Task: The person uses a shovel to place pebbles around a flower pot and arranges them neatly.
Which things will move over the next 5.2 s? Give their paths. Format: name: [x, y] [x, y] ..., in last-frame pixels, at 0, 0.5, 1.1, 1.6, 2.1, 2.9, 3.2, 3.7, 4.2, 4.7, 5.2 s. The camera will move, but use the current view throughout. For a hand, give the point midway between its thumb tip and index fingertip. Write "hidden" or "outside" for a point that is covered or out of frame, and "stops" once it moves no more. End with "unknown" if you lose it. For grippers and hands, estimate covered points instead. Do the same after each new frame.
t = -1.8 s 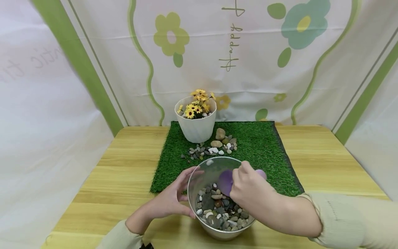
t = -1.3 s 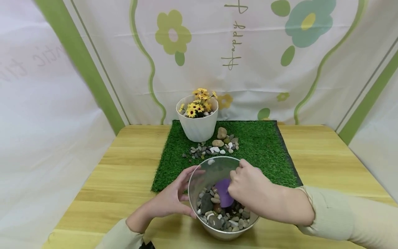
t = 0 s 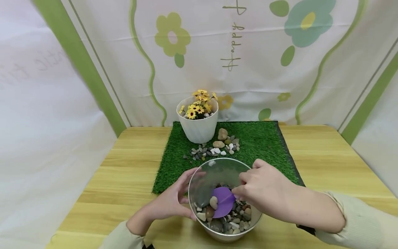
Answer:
purple plastic shovel: [226, 199] [227, 197] [228, 193] [231, 189] [235, 184] [246, 159] [249, 150] [248, 147] [242, 153] [242, 151] [246, 146]
scoop of mixed tan, white and gray pebbles: [209, 209] [204, 204] [202, 199] [205, 194] [208, 189] [217, 159] [220, 149] [225, 146] [225, 153] [226, 152] [229, 149]
right hand: [239, 202] [240, 197] [244, 192] [248, 188] [252, 183] [263, 160] [264, 151] [258, 147] [250, 154] [250, 150] [257, 146]

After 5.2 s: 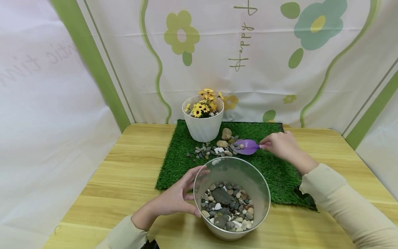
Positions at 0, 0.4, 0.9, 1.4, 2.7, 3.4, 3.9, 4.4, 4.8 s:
purple plastic shovel: [251, 147] [258, 143] [261, 139] [264, 136] [240, 172] [240, 183] [233, 186] [233, 190] [231, 192]
right hand: [261, 147] [270, 143] [274, 139] [279, 137] [259, 174] [265, 183] [252, 183] stops

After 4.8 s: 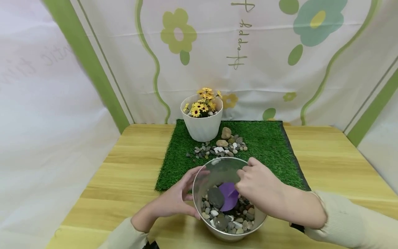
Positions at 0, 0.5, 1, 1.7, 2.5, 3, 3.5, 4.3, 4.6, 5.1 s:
purple plastic shovel: [231, 194] [226, 195] [227, 197] [229, 199] [233, 190] [237, 183] [244, 171] [257, 145] [254, 141] [246, 140]
large flat gray stone with small pebbles: [216, 197] [212, 199] [209, 199] [209, 200] [215, 190] [218, 182] [226, 169] [240, 141] [238, 138] [232, 137]
right hand: [252, 184] [238, 192] [238, 197] [245, 194] [248, 188] [253, 182] [264, 171] [274, 146] [271, 141] [258, 140]

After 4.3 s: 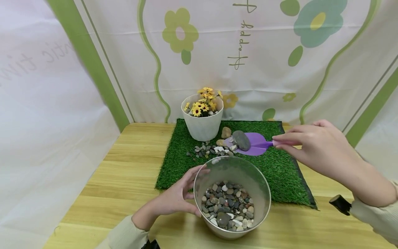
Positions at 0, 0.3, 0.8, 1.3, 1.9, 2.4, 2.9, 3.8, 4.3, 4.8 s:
purple plastic shovel: [258, 144] [255, 140] [247, 139] [232, 142] [223, 148] [218, 150] [220, 148] [223, 143] [233, 141] [242, 146]
large flat gray stone with small pebbles: [241, 140] [239, 137] [233, 137] [220, 141] [212, 143] stops
right hand: [275, 145] [271, 140] [258, 139] [239, 142] [231, 147] [228, 149] unknown

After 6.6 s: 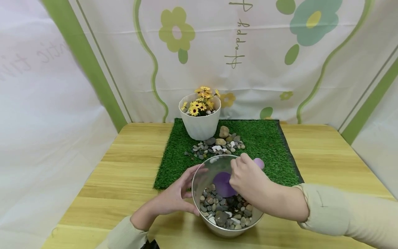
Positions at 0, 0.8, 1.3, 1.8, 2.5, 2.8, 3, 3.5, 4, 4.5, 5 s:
purple plastic shovel: [226, 183] [227, 194] [228, 198] [228, 198] [228, 193] [229, 191] [231, 188] [239, 180] [247, 160] [252, 142] [251, 135]
scoop of small gray pebbles: hidden hidden [213, 205] [211, 206] [204, 201] [204, 199] [206, 193] [215, 183] [222, 158] [231, 139] [235, 133]
right hand: [245, 179] [247, 189] [250, 195] [244, 197] [244, 192] [245, 191] [248, 187] [258, 179] [266, 160] [265, 144] [261, 137]

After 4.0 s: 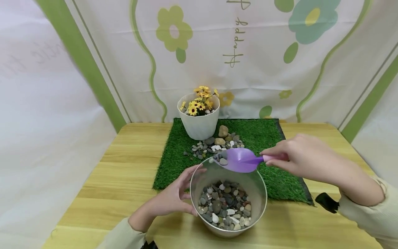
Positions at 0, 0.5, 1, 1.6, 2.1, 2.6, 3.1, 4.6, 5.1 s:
purple plastic shovel: [246, 160] [250, 142] [250, 135] [245, 129] [252, 127] [257, 124] [254, 126] [229, 180] [222, 181]
scoop of small gray pebbles: [220, 159] [229, 139] [233, 133] [231, 128] stops
right hand: [264, 160] [264, 144] [261, 136] [255, 132] [263, 129] [270, 127] [271, 128] [237, 166] [229, 168]

